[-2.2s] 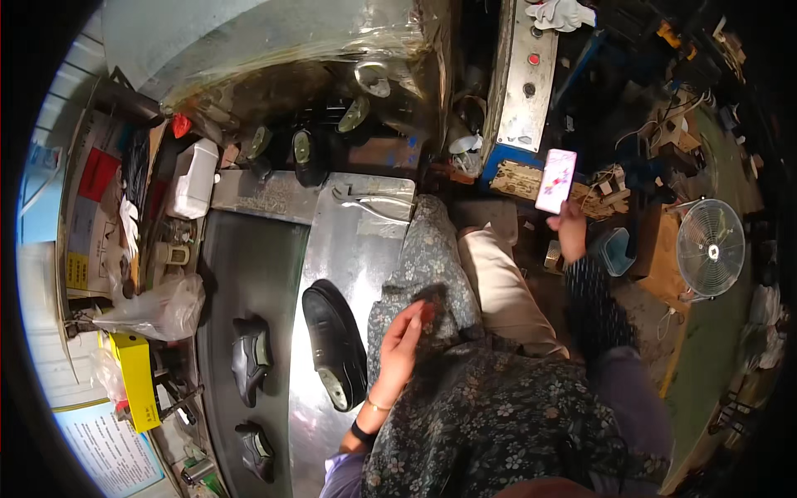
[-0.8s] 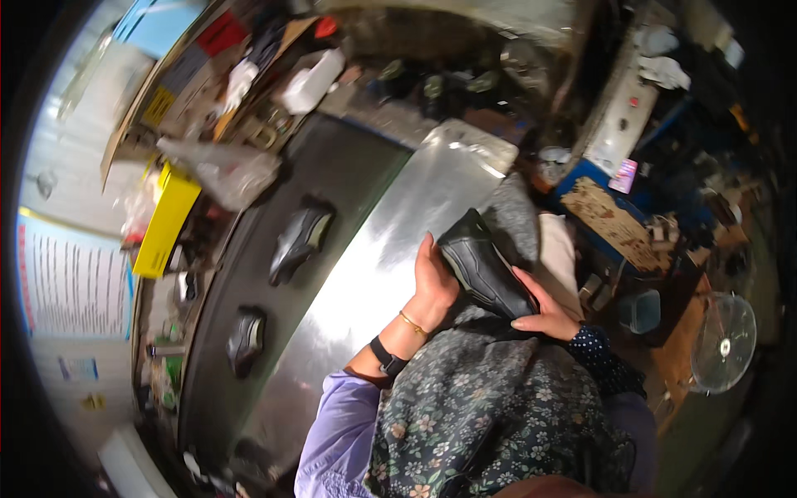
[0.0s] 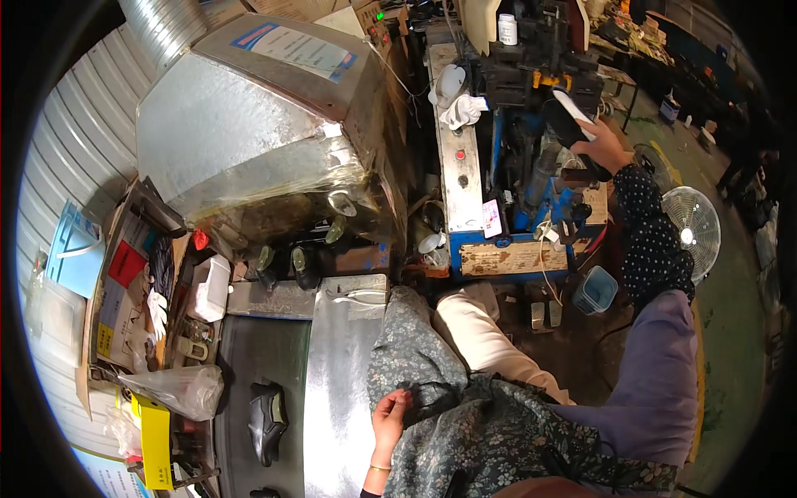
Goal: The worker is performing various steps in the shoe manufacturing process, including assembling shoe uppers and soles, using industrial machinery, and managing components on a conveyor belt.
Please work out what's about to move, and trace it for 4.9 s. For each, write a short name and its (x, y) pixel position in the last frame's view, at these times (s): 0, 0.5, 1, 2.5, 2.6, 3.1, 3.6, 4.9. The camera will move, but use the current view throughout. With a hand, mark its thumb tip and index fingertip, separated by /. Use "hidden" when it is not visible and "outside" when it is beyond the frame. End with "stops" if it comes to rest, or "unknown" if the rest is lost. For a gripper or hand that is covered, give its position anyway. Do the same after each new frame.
black leather shoe on last: (568, 121) (567, 123) (560, 110) (568, 100) (568, 100) (568, 100) (568, 100) (568, 125)
black leather shoe on last: (267, 421) (267, 421) (266, 409) (411, 377) (410, 371) (419, 381) (410, 382) (341, 390)
left hand: (400, 397)/(402, 391) (401, 397)/(404, 389) (272, 438)/(254, 439) (393, 345)/(373, 324) (391, 343)/(376, 324) (402, 349)/(386, 338) (374, 358)/(386, 355) (406, 426)/(382, 405)
right hand: (575, 146)/(576, 120) (570, 160)/(575, 132) (555, 125)/(547, 111) (424, 357)/(421, 352) (429, 348)/(427, 343) (420, 356)/(432, 354) (418, 371)/(427, 349) (567, 155)/(580, 121)

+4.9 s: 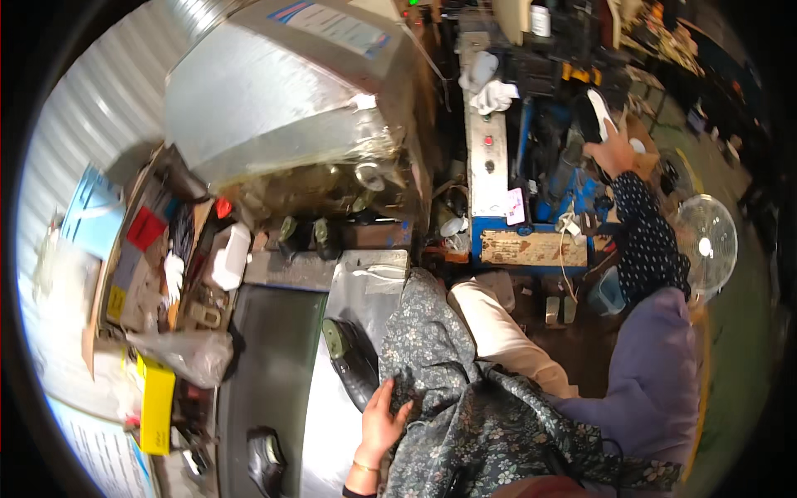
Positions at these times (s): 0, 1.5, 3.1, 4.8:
black leather shoe on last: (595, 118) (356, 230) (346, 240) (346, 240)
black leather shoe on last: (351, 361) (344, 359) (598, 105) hidden
black leather shoe on last: (265, 462) (265, 462) (265, 462) (263, 434)
left hand: (412, 403)/(391, 380) (361, 374)/(328, 371) (407, 366)/(408, 359) (276, 450)/(264, 456)
right hand: (593, 147)/(607, 116) (344, 214)/(355, 210) (601, 133)/(605, 104) (467, 286)/(461, 272)

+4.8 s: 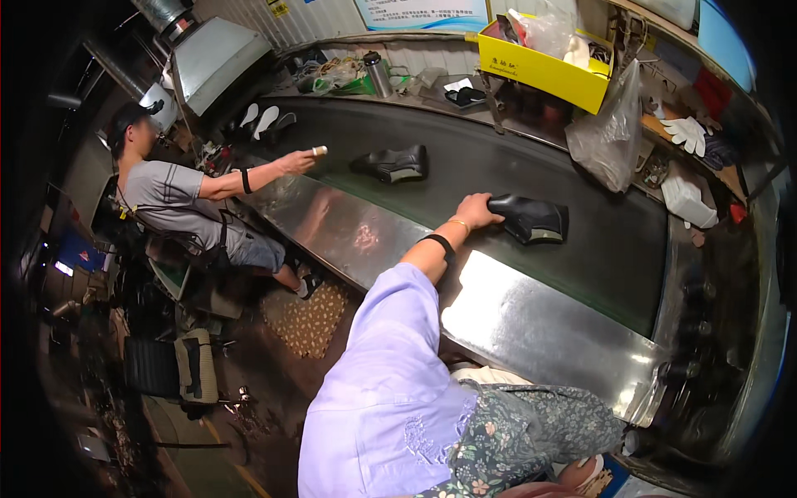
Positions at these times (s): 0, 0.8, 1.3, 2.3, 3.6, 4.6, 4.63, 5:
black leather shoe on last: (529, 218) (608, 429) (570, 466) (573, 454) (554, 447) (576, 431) (578, 431) (602, 344)
left hand: (501, 217)/(490, 195) (586, 388)/(587, 409) (588, 452)/(615, 432) (591, 442)/(620, 418) (591, 435)/(605, 420) (575, 435)/(587, 403) (572, 437)/(582, 405) (553, 386)/(581, 341)
right hand: (587, 457)/(601, 453) (654, 455)/(676, 438) (601, 472)/(598, 477) (597, 445)/(615, 433) (556, 469)/(559, 462) (580, 446)/(595, 439) (582, 446)/(597, 438) outside

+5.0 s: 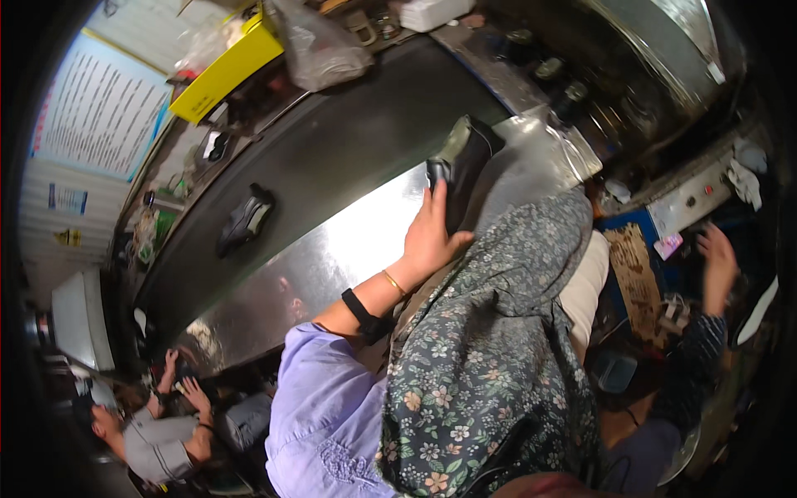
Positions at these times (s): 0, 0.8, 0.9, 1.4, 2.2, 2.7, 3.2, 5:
black leather shoe on last: (751, 309) (731, 262) (670, 224) (548, 240) (600, 130) (589, 109) stops
black leather shoe on last: (462, 168) (465, 178) (465, 178) (465, 178) (465, 172) (485, 174) (761, 282) hidden
left hand: (470, 238)/(441, 187) (555, 252)/(557, 240) (559, 192)/(576, 194) (534, 174)/(554, 186) (468, 190)/(440, 166) (484, 161)/(475, 156) (499, 227)/(502, 214) (306, 218)/(293, 211)
right hand: (714, 239)/(712, 228) (700, 302)/(730, 292) (633, 288)/(678, 261) (575, 278)/(560, 251) (589, 144)/(609, 142) (518, 213)/(523, 178) (733, 309)/(762, 295) (729, 270)/(729, 259)

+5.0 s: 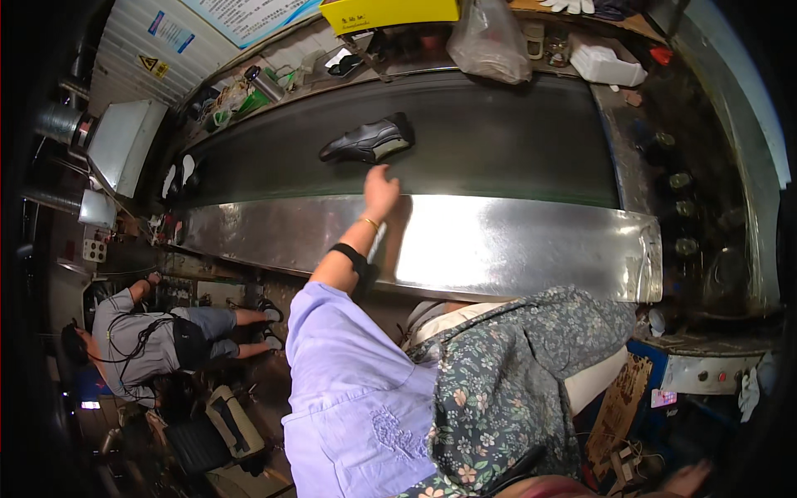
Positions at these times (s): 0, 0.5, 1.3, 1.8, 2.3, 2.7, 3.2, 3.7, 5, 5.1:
black leather shoe on last: (369, 141) (377, 139) (561, 256) (576, 370) (576, 367) (578, 362) (565, 358) (571, 358) (572, 336) (575, 316)
left hand: (395, 180)/(387, 167) (348, 158)/(327, 142) (520, 259)/(549, 268) (597, 389)/(642, 326) (633, 319)/(626, 334) (615, 352)/(629, 329) (598, 336)/(610, 314) (603, 331)/(613, 309) (553, 355)/(557, 339) (559, 325)/(560, 321)
right hand: (690, 456)/(696, 447) (598, 383)/(597, 377) (675, 338)/(690, 309) (621, 364)/(638, 338) (612, 357)/(630, 332) (609, 356)/(621, 344) (592, 354)/(570, 354) (584, 358)/(588, 350) (588, 355)/(598, 343) (621, 374)/(633, 361)

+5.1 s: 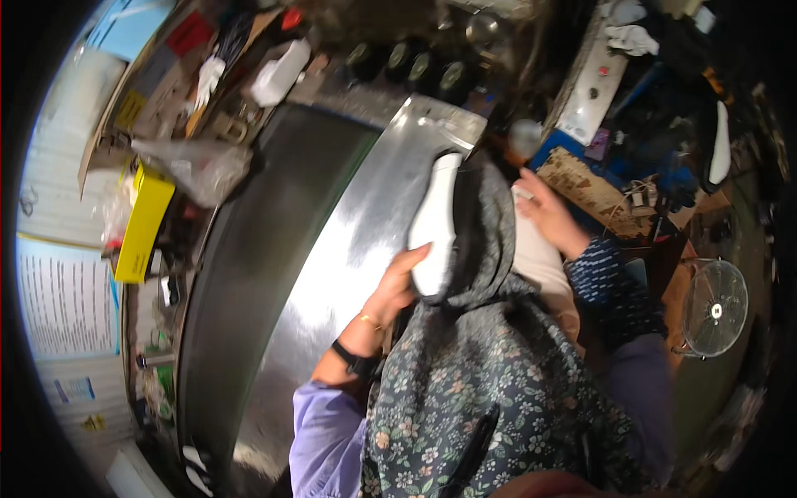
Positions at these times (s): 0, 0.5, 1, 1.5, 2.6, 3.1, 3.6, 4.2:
black leather shoe on last: (714, 144) (718, 129) (567, 142) (478, 290) (440, 83) (440, 83) (440, 83) hidden
black leather shoe on last: (442, 225) (383, 204) (383, 204) (383, 204) (383, 204) (380, 190) (423, 220) (555, 160)
left hand: (431, 249)/(439, 242) (414, 279)/(403, 255) (484, 183)/(487, 162) (445, 265)/(443, 237) (344, 217)/(335, 207) (404, 187)/(371, 169) (397, 209)/(408, 207) (452, 250)/(457, 244)
right hand: (524, 197)/(522, 177) (705, 145)/(728, 136) (567, 219)/(612, 164) (536, 271)/(514, 254) (444, 77)/(441, 69) (478, 199)/(472, 193) (441, 208)/(429, 204) (587, 180)/(577, 136)

